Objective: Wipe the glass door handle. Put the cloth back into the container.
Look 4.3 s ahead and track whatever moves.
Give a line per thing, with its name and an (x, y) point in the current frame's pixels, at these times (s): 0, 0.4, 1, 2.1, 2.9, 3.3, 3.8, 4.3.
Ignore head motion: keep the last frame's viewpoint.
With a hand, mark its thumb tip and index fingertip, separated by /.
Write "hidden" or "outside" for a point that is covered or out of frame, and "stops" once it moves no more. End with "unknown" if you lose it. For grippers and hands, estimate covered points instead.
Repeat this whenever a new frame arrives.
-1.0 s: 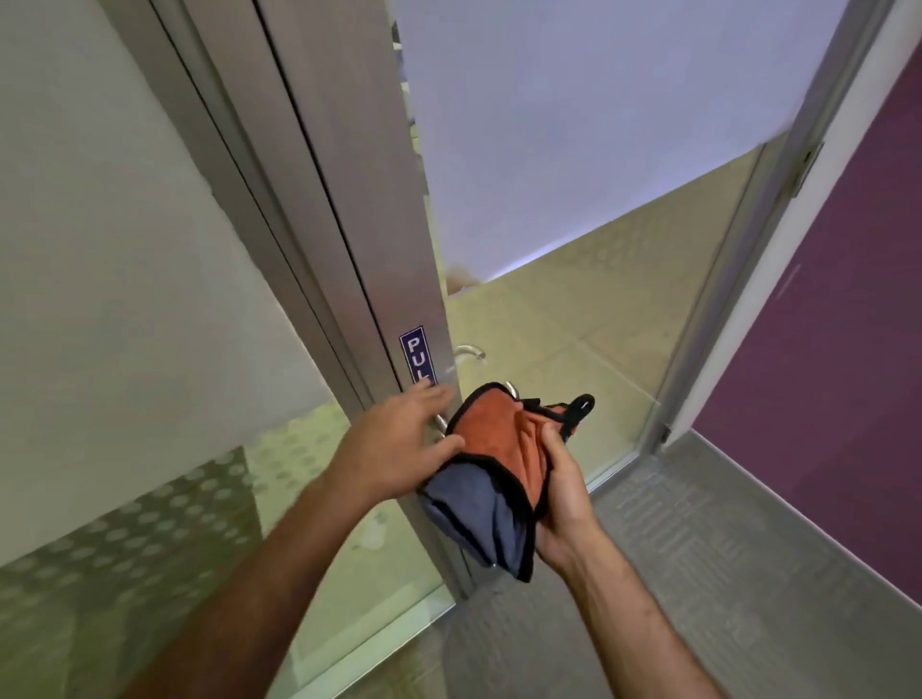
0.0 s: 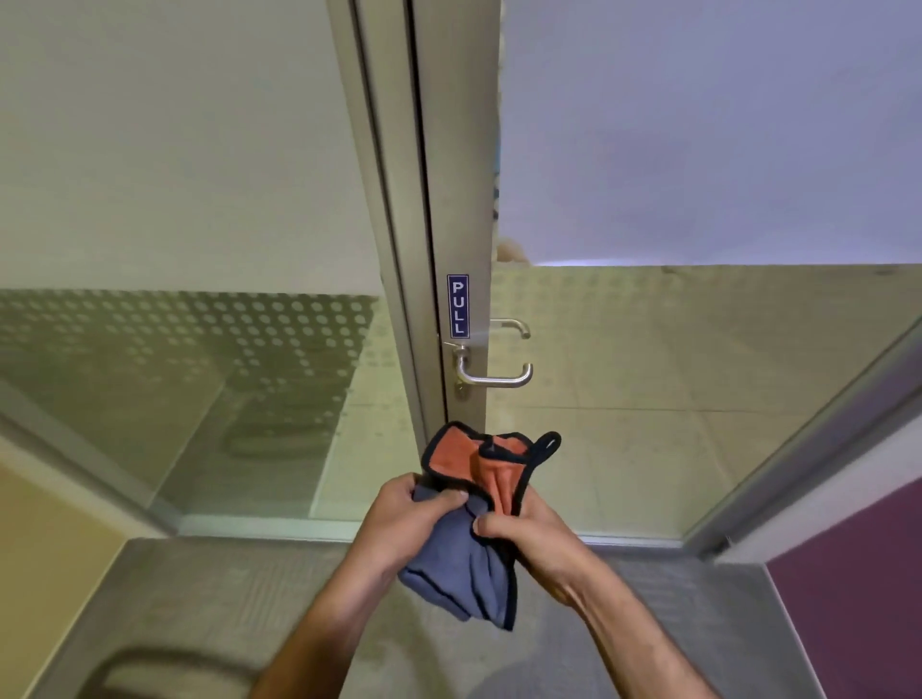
grey and orange cloth: (473, 526) (465, 611) outside outside hidden hidden hidden hidden
left hand: (466, 495)/(455, 502) (443, 579)/(427, 572) outside unknown
right hand: (473, 530)/(461, 479) (464, 607)/(459, 553) outside outside unknown

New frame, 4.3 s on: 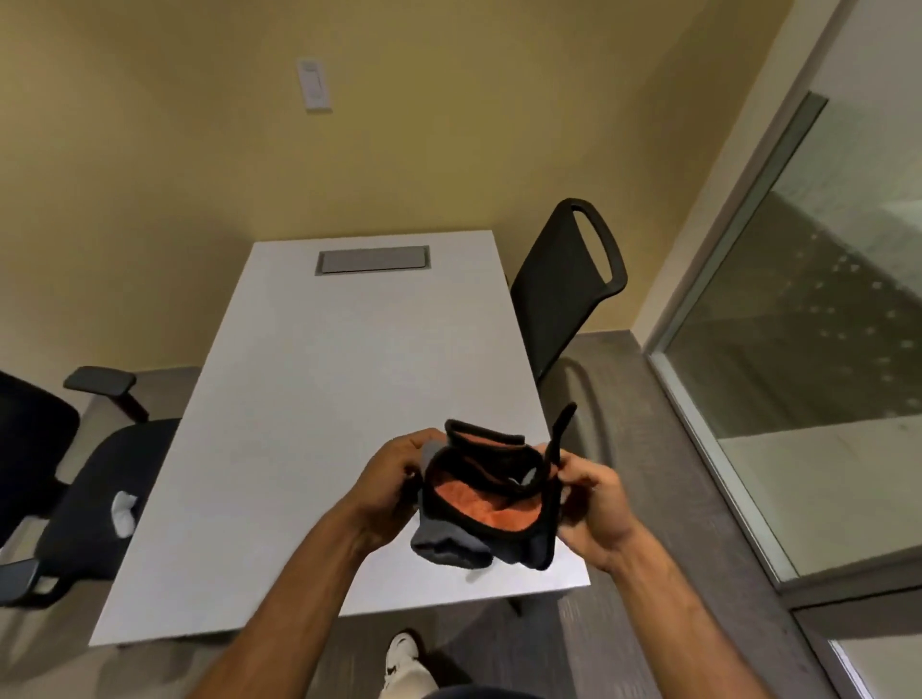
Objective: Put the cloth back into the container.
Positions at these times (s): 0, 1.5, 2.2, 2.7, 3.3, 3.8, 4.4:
grey and orange cloth: (487, 497) (352, 314) (352, 291) (360, 302) (395, 380) (411, 402) (422, 398)
left hand: (434, 463)/(451, 470) (404, 390)/(406, 358) (387, 375)/(387, 342) (393, 409)/(398, 375) (418, 471)/(412, 467) (448, 476)/(435, 459) (457, 468)/(448, 459)
right hand: (538, 478)/(516, 468) (435, 373)/(432, 371) (429, 397)/(416, 357) (441, 409)/(431, 395) (455, 446)/(459, 425) (456, 456)/(453, 451) (441, 456)/(445, 469)

